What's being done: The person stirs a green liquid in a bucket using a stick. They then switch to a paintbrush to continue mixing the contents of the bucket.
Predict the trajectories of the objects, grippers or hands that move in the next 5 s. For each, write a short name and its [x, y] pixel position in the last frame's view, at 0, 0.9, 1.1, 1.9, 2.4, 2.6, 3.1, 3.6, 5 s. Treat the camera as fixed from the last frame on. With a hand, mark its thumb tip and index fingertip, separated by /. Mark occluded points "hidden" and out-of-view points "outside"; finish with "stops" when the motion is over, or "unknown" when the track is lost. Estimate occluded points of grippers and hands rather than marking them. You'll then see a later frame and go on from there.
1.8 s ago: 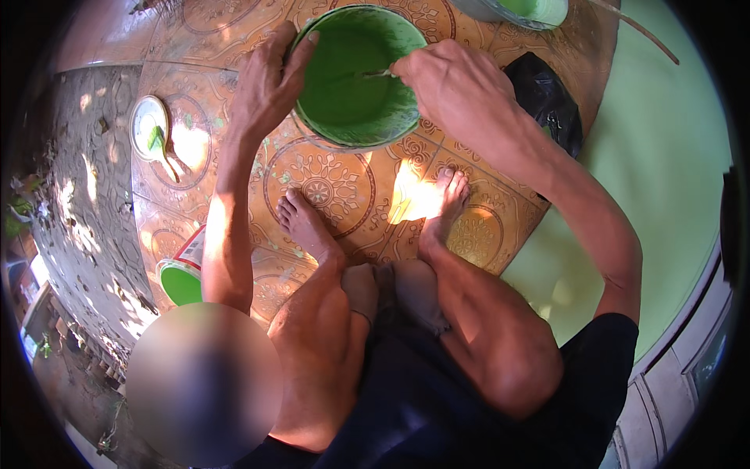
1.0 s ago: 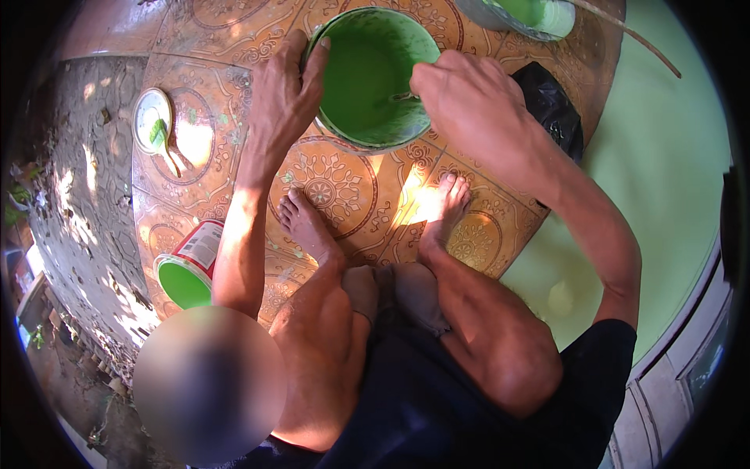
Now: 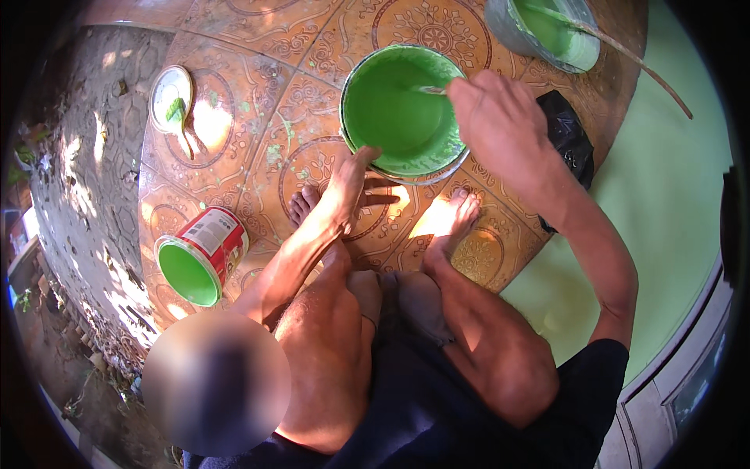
white bucket of green paint: [404, 113] [384, 62] [394, 77] [409, 79] [410, 92] [422, 87] [432, 52] [438, 46] [433, 44]
short wooden stirring stick: [436, 90] [393, 48] [391, 86] [441, 46] [485, 113] [500, 39] [500, 39] [500, 39] [491, 55]
left hand: [376, 150]/[384, 146] [369, 115]/[362, 90] [376, 123]/[372, 98] [366, 96]/[345, 85] [365, 104]/[368, 78] [367, 93]/[367, 69] [384, 45]/[373, 49] [446, 19]/[450, 26] [387, 47]/[374, 45]
right hand: [462, 107]/[465, 112] [433, 75]/[424, 52] [433, 106]/[427, 97] [475, 87]/[462, 64] [505, 105]/[502, 89] [564, 6]/[547, 1] [530, 21]/[524, 23] outside [514, 52]/[509, 37]

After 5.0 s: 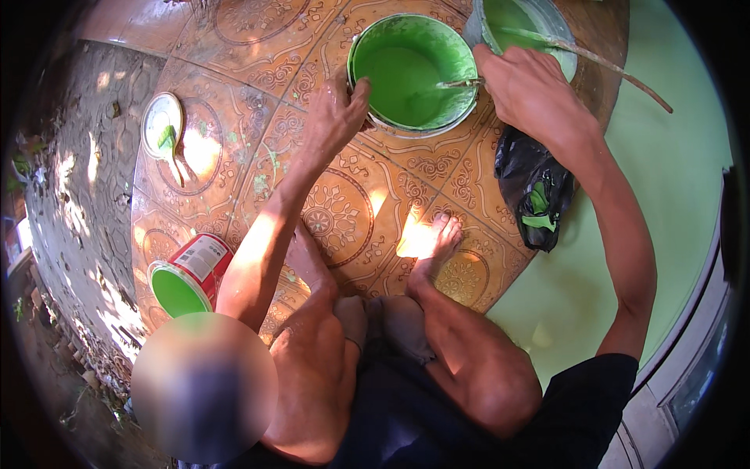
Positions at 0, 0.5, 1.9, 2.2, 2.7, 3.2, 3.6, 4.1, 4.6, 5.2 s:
white bucket of green paint: [412, 74] [403, 138] [417, 127] [416, 125] [413, 123] [412, 121] [412, 121] [403, 114] [397, 108] [405, 111]
short wooden stirring stick: [466, 83] [411, 100] [465, 114] [448, 100] [437, 126] [433, 134] [437, 122] [444, 85] [429, 87] [449, 71]
left hand: [368, 78]/[356, 76] [355, 118]/[363, 94] [400, 73]/[398, 60] [407, 73]/[405, 56] [408, 71]/[405, 55] [404, 68]/[402, 52] [406, 68]/[406, 51] [398, 54]/[398, 39] [395, 46]/[394, 33] [403, 44]/[400, 35]
right hand: [490, 79]/[485, 64] [468, 119]/[433, 92] [483, 138]/[483, 138] [475, 132]/[475, 133] [467, 134]/[467, 135] [466, 143]/[468, 146] [464, 131]/[468, 136] [468, 107]/[462, 103] [450, 105]/[454, 107] [465, 94]/[473, 101]

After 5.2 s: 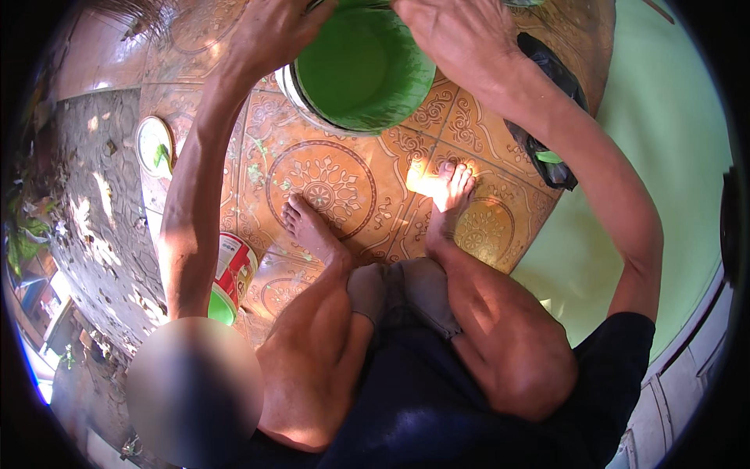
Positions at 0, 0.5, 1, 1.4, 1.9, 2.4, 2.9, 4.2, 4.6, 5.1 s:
short wooden stirring stick: [384, 6] [367, 30] [397, 64] [410, 36] [405, 49] [405, 81] [395, 28] [401, 72] [392, 50] [397, 62]
left hand: outside outside outside outside [319, 2]/outside [310, 16]/[309, 5] [313, 13]/[312, 3] [323, 3]/outside [320, 1]/outside [319, 1]/outside
right hand: [415, 25]/[426, 29] [397, 45]/[402, 46] [418, 72]/[420, 73] [430, 52]/[432, 55] [433, 55]/[432, 54] [420, 68]/[420, 62] [428, 41]/[430, 37] [428, 68]/[426, 67] [417, 32]/[432, 40] [428, 67]/[423, 62]

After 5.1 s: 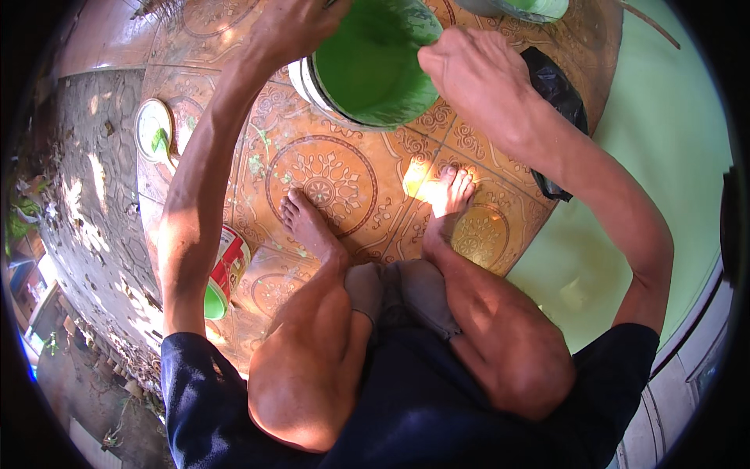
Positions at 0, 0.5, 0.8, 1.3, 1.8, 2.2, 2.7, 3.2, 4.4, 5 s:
white bucket of green paint: [371, 61] [373, 62] [373, 61] [373, 59] [374, 61] [375, 60] [373, 59] [384, 61] [360, 87] [377, 89]
short wooden stirring stick: [417, 63] [417, 21] [397, 56] [412, 79] [399, 55] [402, 69] [400, 41] [407, 35] [392, 97] [420, 65]
left hand: outside outside outside outside outside outside outside outside [306, 96]/[305, 97] [360, 34]/[324, 36]
right hand: [446, 71]/[443, 66] [443, 34]/[449, 35] [425, 50]/[426, 50] [440, 68]/[437, 61] [430, 56]/[434, 50] [434, 57]/[434, 50] [440, 42]/[442, 45] [450, 36]/[460, 46] [422, 80]/[427, 81] [446, 80]/[447, 81]

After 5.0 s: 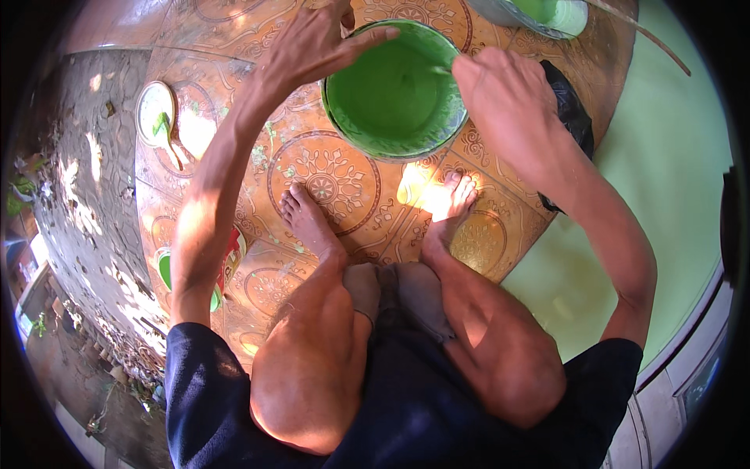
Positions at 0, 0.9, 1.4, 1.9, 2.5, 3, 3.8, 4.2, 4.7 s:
white bucket of green paint: [394, 89] [407, 73] [406, 77] [405, 80] [393, 72] [395, 67] stops
short wooden stirring stick: [443, 70] [446, 89] [448, 100] [462, 34] [460, 42] [459, 49] [455, 81] [451, 65] [456, 77]
left hand: [384, 32]/[344, 29] [384, 4]/[355, 14] [389, 12]/[353, 28] [386, 9]/[354, 20] outside/[341, 15] outside/[333, 11] outside/[352, 9] outside/[354, 6] outside/[360, 1]
right hand: [467, 88]/[468, 89] [473, 27]/[481, 34] [460, 87]/[468, 89] [489, 44]/[491, 50] [464, 44]/[471, 50] [475, 64]/[481, 65] [473, 62]/[484, 60] [481, 54]/[487, 58] [499, 79]/[491, 69]

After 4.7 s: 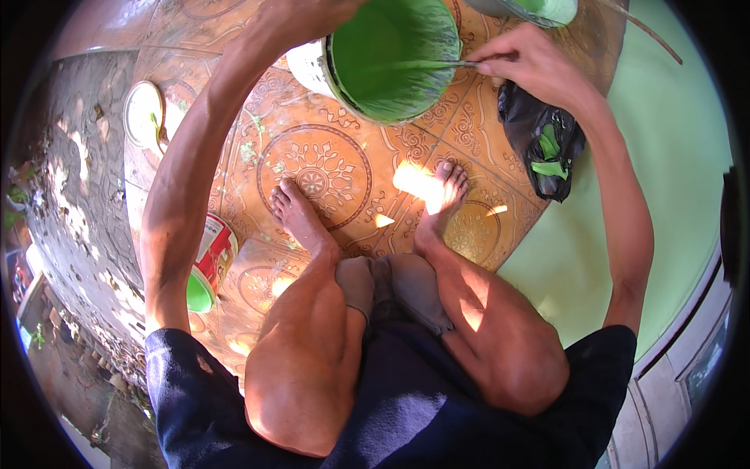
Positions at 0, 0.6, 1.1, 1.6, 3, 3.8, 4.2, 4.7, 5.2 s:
white bucket of green paint: [384, 56] [376, 47] [385, 50] [405, 22] [378, 14] [378, 11] [378, 44] [369, 41] [393, 45]
short wooden stirring stick: [443, 64] [475, 12] [421, 47] [448, 37] [448, 37] outside [431, 11] [402, 62] [451, 36]
left hand: outside outside outside outside/[335, 6] [385, 4]/outside outside outside outside outside
right hand: [487, 66]/[478, 57] [588, 58]/[569, 25] [449, 78]/[444, 71] outside [427, 13]/[441, 9] [458, 4]/outside [486, 36]/[457, 10] [441, 80]/[423, 59] [471, 60]/[466, 45]

